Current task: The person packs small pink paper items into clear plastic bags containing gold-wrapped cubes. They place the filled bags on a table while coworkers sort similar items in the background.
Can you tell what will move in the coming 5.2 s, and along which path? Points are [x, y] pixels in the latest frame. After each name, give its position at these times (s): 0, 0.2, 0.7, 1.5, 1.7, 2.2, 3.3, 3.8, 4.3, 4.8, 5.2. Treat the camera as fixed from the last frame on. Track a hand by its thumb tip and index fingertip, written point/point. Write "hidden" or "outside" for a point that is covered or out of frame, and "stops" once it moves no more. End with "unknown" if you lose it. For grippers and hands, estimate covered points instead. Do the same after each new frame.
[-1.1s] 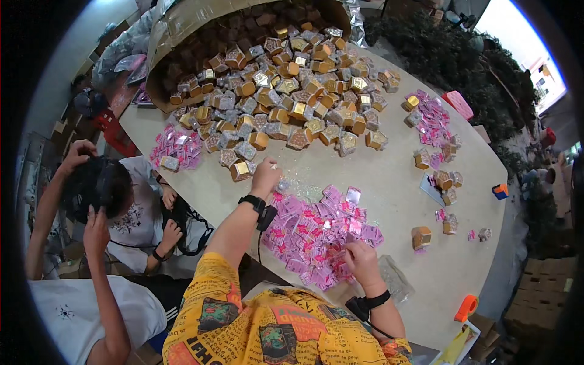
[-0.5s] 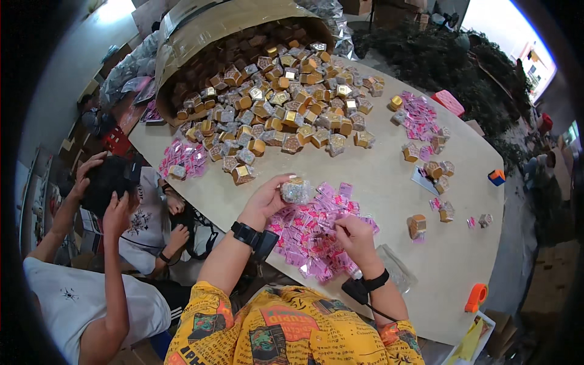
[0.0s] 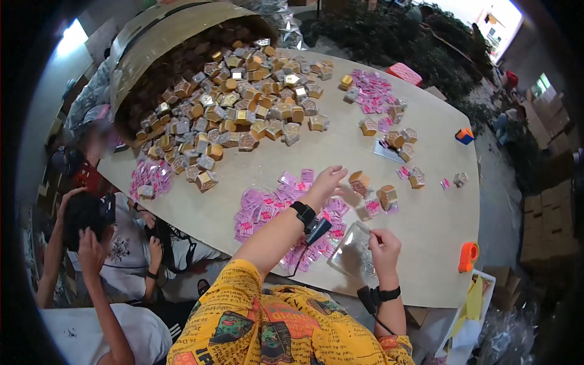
gold and silver faceted ornament: [360, 182] [385, 171] stops
gold and silver faceted ornament: [291, 134] [291, 134] [290, 127] [287, 169] [293, 179] [299, 193] [296, 194] [296, 193] [291, 196] [299, 202] [303, 203]
gold and silver faceted ornament: hidden hidden [277, 135] [268, 168] stops
small pink paper tag: hidden hidden [336, 233] [304, 188] [308, 193] [313, 203] [312, 202] [312, 200] [314, 204] [325, 209] [326, 208]
left hand: [343, 173]/[341, 172] [301, 169]/[299, 168] [297, 140]/[302, 134] [283, 168]/[284, 160] [292, 177]/[287, 165] [300, 188]/[293, 172] [302, 189]/[292, 173] [304, 192]/[292, 173] [306, 195]/[292, 175] [315, 199]/[301, 180] [320, 199]/[306, 182]
right hand: [372, 236]/[372, 234] [374, 249]/[374, 247] [341, 240]/[341, 237] [309, 195]/[310, 190] [311, 199]/[313, 195] [317, 205]/[317, 202] [317, 205]/[316, 201] [316, 205]/[317, 203] [316, 206]/[316, 203] [326, 204]/[330, 208] [325, 204]/[330, 207]

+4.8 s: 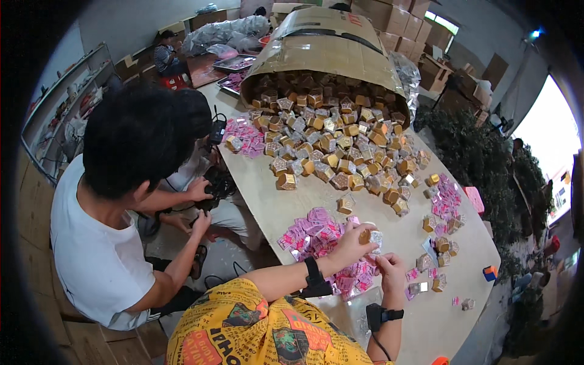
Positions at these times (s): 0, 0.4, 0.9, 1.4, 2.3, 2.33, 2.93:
gold and silver faceted ornament: [370, 240] [370, 243] [400, 265] hidden hidden hidden [417, 322]
small pink paper tag: [374, 259] [374, 260] hidden hidden [408, 285] [411, 286] hidden
left hand: [374, 247]/[373, 228] [375, 250]/[373, 232] [368, 211]/[367, 194] [298, 105]/[278, 90] [274, 73]/[259, 65] [272, 74]/[258, 68] [297, 209]/[294, 199]
right hand: [377, 256]/[378, 260] [376, 256]/[377, 260] [418, 267]/[418, 269] [450, 297]/[447, 295] [422, 287]/[424, 285] [416, 285]/[416, 283] [376, 290]/[380, 286]

